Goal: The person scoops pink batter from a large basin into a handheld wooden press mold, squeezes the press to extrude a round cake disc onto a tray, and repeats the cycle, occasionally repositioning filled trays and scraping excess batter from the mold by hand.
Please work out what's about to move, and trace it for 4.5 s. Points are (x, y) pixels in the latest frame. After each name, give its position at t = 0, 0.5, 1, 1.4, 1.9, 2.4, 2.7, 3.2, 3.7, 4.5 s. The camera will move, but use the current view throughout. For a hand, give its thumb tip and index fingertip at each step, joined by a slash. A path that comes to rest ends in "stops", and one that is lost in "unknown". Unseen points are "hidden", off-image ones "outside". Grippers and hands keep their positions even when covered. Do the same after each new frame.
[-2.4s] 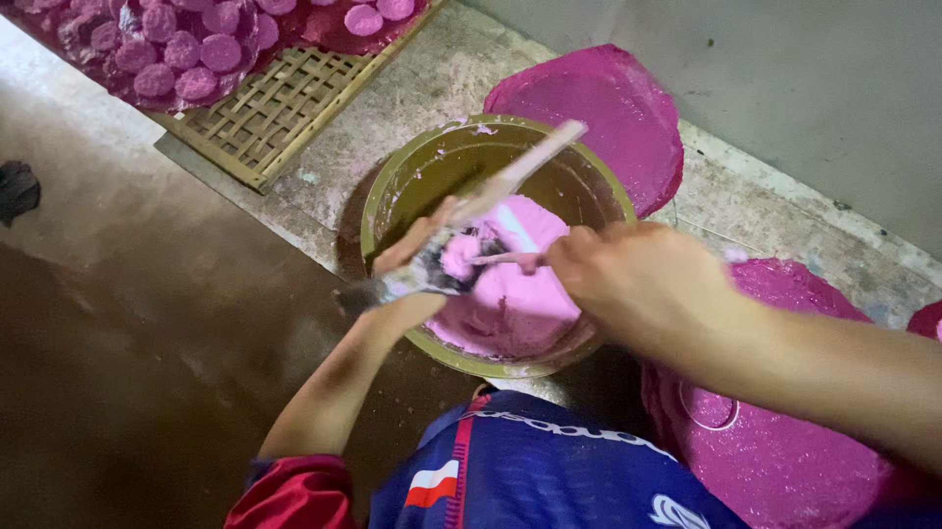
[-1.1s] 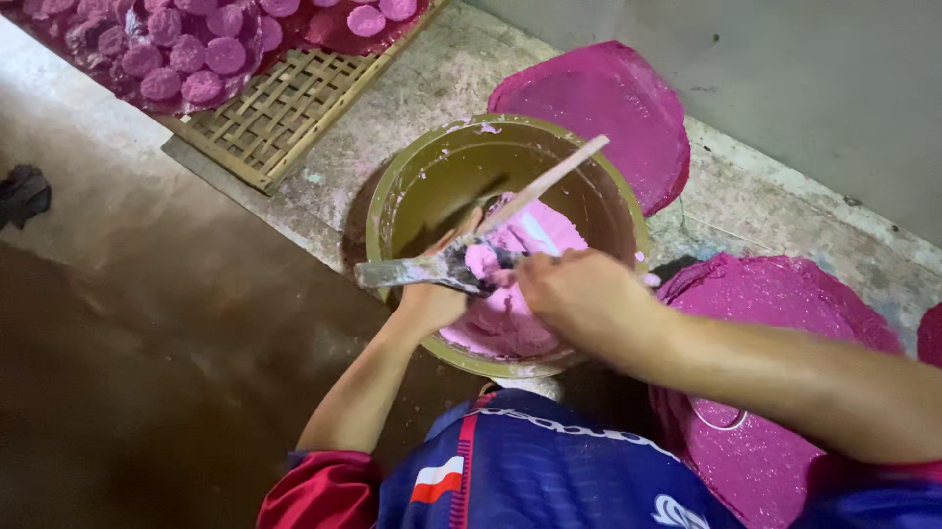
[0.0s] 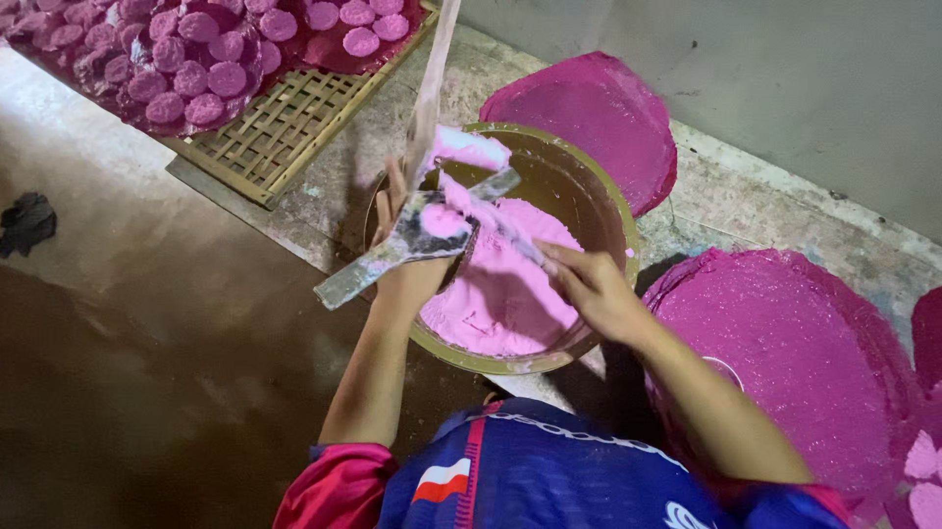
wooden press mold with brass tube: (434, 228) (389, 196) (645, 381) (736, 405) (759, 415) (708, 389) (733, 390) (703, 387) (717, 373) (923, 438)
wooden press handle with white plunger: (422, 140) (417, 102) outside (917, 459) (829, 390) (742, 363) (775, 368) (741, 367) (756, 353) outside
narrow batter spatula: (515, 238) (531, 296) (504, 275) stops
white plastic ring: (714, 382) (714, 382) (714, 382) (714, 382) (714, 382) (714, 382) (714, 382) (714, 382) (714, 382) (693, 353)
left hand: (464, 232)/(428, 170) (431, 223)/(433, 212) (686, 421)/(671, 385) (782, 454)/(787, 390) (679, 285)/(743, 253) (612, 268)/(625, 271) (639, 272)/(660, 275) (624, 260)/(640, 269) (639, 251)/(655, 257) (670, 391)/(665, 293)
right hand: (543, 273)/(523, 246) (543, 281)/(540, 224) (935, 455)/outside (939, 505)/outside (883, 440)/(808, 471) (791, 400)/(778, 470) (818, 409)/(823, 468) (778, 405)/(770, 459) (785, 393)/(776, 431) outside/(891, 473)

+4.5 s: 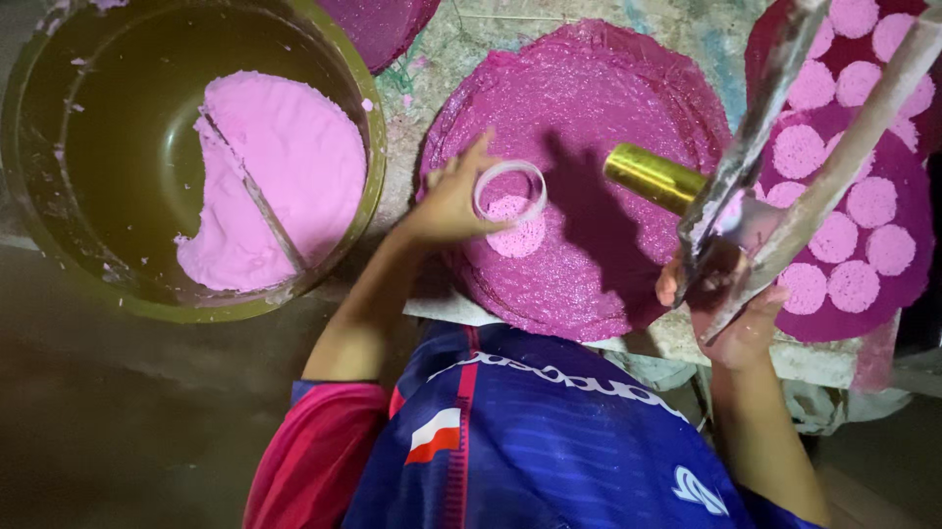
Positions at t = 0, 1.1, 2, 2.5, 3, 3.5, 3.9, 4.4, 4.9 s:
wooden press mold with brass tube: (717, 206) (554, 214) (528, 190) (522, 202) (519, 180) (630, 168) (706, 194) (442, 372) (189, 360)
wooden press handle with white plunger: (802, 220) (617, 206) (550, 167) (543, 180) (536, 153) (682, 163) (747, 185) (503, 410) (438, 409)
white plastic ring: (509, 193) (508, 212) (508, 212) (508, 212) (508, 212) (509, 212) (524, 134) stops
left hand: (512, 234)/(486, 128) (468, 170)/(486, 111) (409, 93)/(434, 118) (414, 102)/(433, 125) (392, 79)/(424, 100) (507, 253)/(507, 162) (542, 188)/(531, 68) (480, 353)/(496, 339) (280, 410)/(294, 399)
right hand: (795, 294)/(698, 246) (646, 244)/(618, 287) (582, 189)/(611, 206) (578, 197)/(602, 233) (568, 171)/(584, 183) (709, 240)/(654, 240) (734, 268)/(677, 258) (551, 406)/(566, 318) (471, 391)/(477, 345)

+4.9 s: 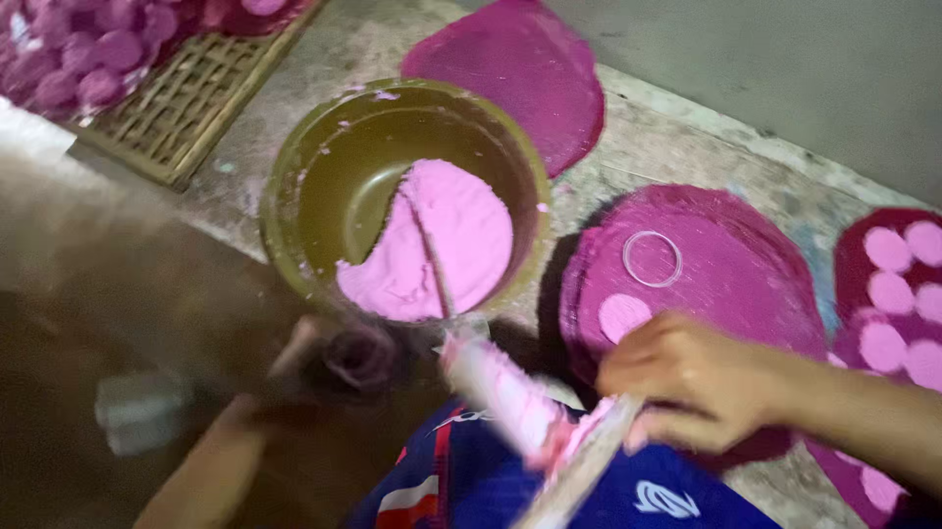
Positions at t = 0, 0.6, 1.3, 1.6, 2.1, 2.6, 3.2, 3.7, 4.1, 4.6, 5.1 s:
wooden press mold with brass tube: (361, 357) (307, 247) (324, 245) (320, 226) (419, 256) (398, 265) (402, 275) (389, 267) (361, 265) (346, 232) (345, 213)
wooden press handle with white plunger: (577, 467) (299, 166) (312, 164) (312, 149) (455, 197) (452, 199) (457, 212) (444, 194) (409, 174) (361, 159) (325, 118)
narrow batter spatula: (431, 257) (440, 216) (417, 274) (500, 289) hidden hidden (440, 257) (428, 243) (417, 230) (426, 228) (434, 233)
left hand: (420, 428)/(430, 421) (343, 241)/(341, 237) (357, 237)/(342, 220) (355, 221)/(340, 205) (453, 255)/(439, 216) (435, 259)/(428, 210) (433, 264)/(424, 209) (423, 269)/(413, 211) (382, 249)/(353, 189) (368, 242)/(373, 225) (376, 205)/(331, 162)
right hand: (621, 456)/(620, 417) (452, 259)/(464, 242) (443, 282)/(428, 267) (533, 293)/(507, 283) (503, 256)/(503, 248) (467, 273)/(466, 256) (467, 281)/(459, 259) (419, 282)/(447, 246) (526, 257)/(510, 228) (496, 263)/(485, 240) (468, 257)/(446, 223)

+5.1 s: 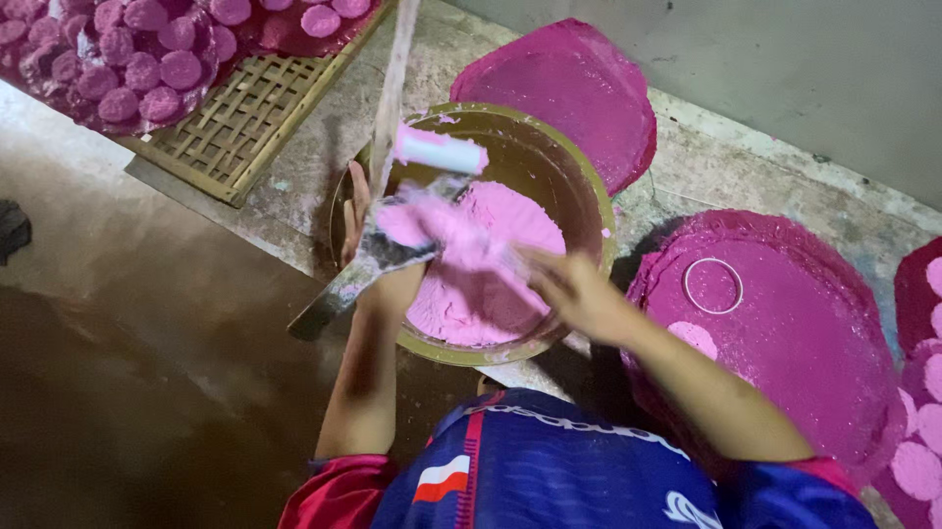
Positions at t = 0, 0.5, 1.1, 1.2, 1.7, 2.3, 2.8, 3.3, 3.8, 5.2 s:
wooden press mold with brass tube: (400, 232) (325, 198) (559, 356) (580, 398) (687, 374) (841, 394) (831, 387) (876, 408) (882, 411) (757, 386)
wooden press handle with white plunger: (386, 140) (330, 117) (747, 411) (734, 491) (784, 428) outside (936, 468) outside outside (823, 370)
narrow batter spatula: (500, 257) (494, 298) (467, 305) stops
white plastic ring: (714, 285) (714, 285) (714, 285) (714, 285) (714, 285) (714, 285) (712, 358) (787, 352) stops
stack of round magenta mesh mats: (762, 350) (762, 350) (762, 350) (762, 350) (762, 350) (729, 344) (741, 331) stops
left hand: (429, 225)/(390, 182) (373, 210)/(369, 197) (576, 370)/(587, 331) (594, 402)/(601, 372) (680, 402)/(698, 370) (622, 312)/(602, 277) (640, 393)/(662, 372) (567, 330)/(550, 289) (631, 355)/(617, 283) (698, 267)/(716, 245)
right hand: (525, 280)/(503, 245) (498, 301)/(478, 273) (727, 430)/(692, 369) (712, 500)/(709, 473) outside/(720, 439) outside/(811, 443) outside/(807, 434) outside/(839, 448) outside/(847, 446) (867, 414)/(803, 445)

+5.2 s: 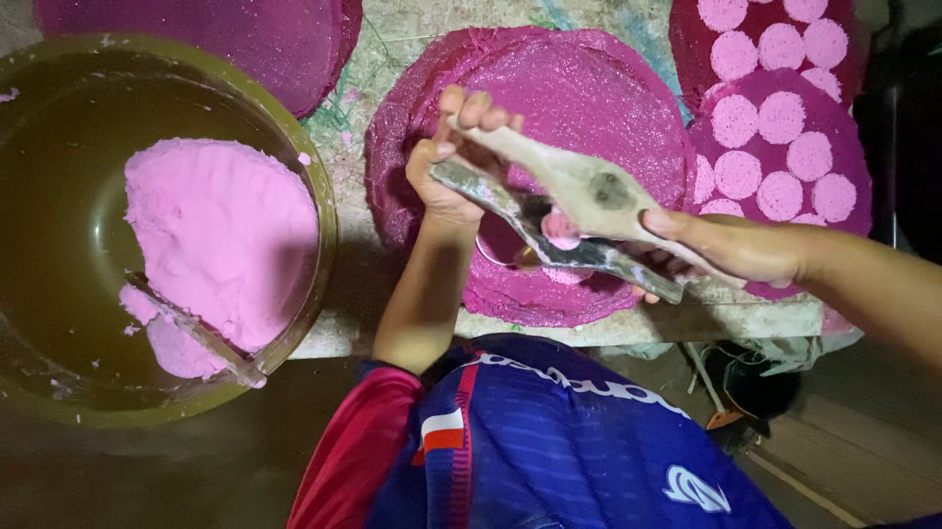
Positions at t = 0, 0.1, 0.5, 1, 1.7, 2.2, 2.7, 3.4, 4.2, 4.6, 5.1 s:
wooden press mold with brass tube: (552, 238) (542, 231) (516, 238) (494, 215) (522, 206) (606, 175) (709, 191) (654, 190) (487, 203) (508, 181) (503, 194)
wooden press handle with white plunger: (601, 194) (580, 193) (540, 205) (525, 194) (547, 180) (684, 186) (779, 205) (722, 195) (502, 172) (526, 156) (521, 170)
white plastic ring: (506, 235) (506, 235) (506, 235) (506, 235) (506, 235) (506, 231) (475, 147) (487, 203) stops
left hand: (443, 145)/(449, 109) (421, 131)/(426, 110) (395, 136)/(408, 134) (376, 93)/(395, 103) (400, 93)/(423, 98) (504, 263)/(486, 157) (426, 156)/(381, 94) (484, 244)/(486, 222) (329, 111)/(376, 125) (374, 95)/(409, 114) (377, 109)/(408, 127)
right hand: (647, 219)/(624, 255) (629, 217)/(608, 256) (585, 225)/(589, 287) (564, 224)/(565, 243) (581, 206)/(589, 235) (710, 242)/(623, 229) (791, 276)/(697, 217) (742, 264)/(651, 222) (539, 183)/(566, 225) (558, 171)/(583, 182) (551, 176)/(576, 210)

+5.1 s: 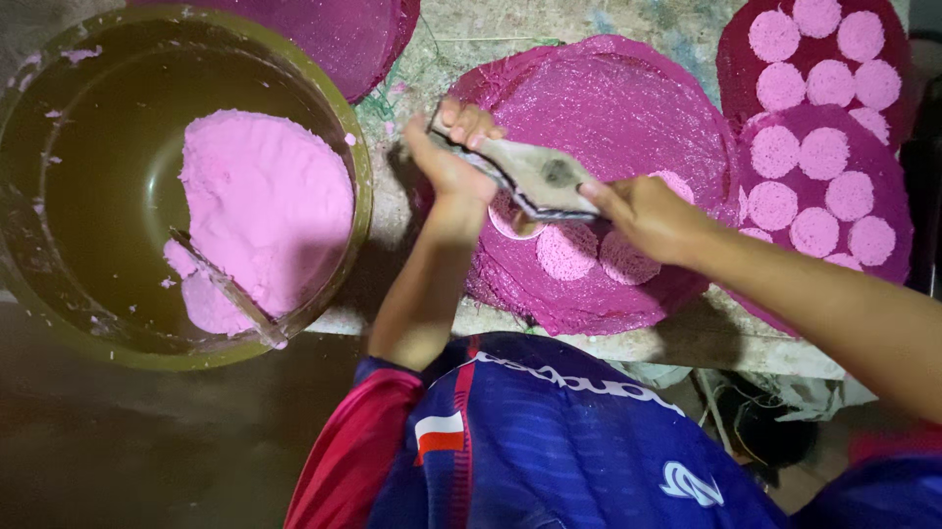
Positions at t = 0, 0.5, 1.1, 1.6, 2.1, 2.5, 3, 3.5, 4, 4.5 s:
wooden press mold with brass tube: (533, 198) (531, 171) (668, 184) (602, 255) (445, 396) (318, 453) (143, 307) (165, 266) (141, 264) (282, 242)
wooden press handle with white plunger: (553, 176) (547, 150) (712, 178) (652, 257) (501, 449) (441, 472) (124, 162) (97, 184) (69, 189) (296, 165)
narrow batter spatula: (228, 288) (228, 288) (228, 288) (228, 288) (228, 288) (228, 288) (228, 288) (287, 266) (336, 247) hidden
white plastic ring: (518, 210) (518, 210) (516, 210) (525, 178) (537, 136) stops
left hand: (421, 103)/(448, 123) (405, 76)/(441, 96) (514, 248)/(513, 159) (553, 251)/(599, 172) (442, 419)/(463, 393) (338, 426)/(349, 388) (223, 292)/(233, 265) (190, 234)/(170, 222) (159, 225)/(102, 221) (311, 222)/(301, 197)
right hand: (583, 185)/(603, 222) (579, 166)/(594, 182) (735, 242)/(667, 229) (652, 317)/(668, 286) (568, 451)/(560, 360) (487, 461)/(498, 407) (231, 204)/(175, 137) (304, 202)/(310, 199) (346, 252)/(327, 243) (309, 252)/(293, 233)

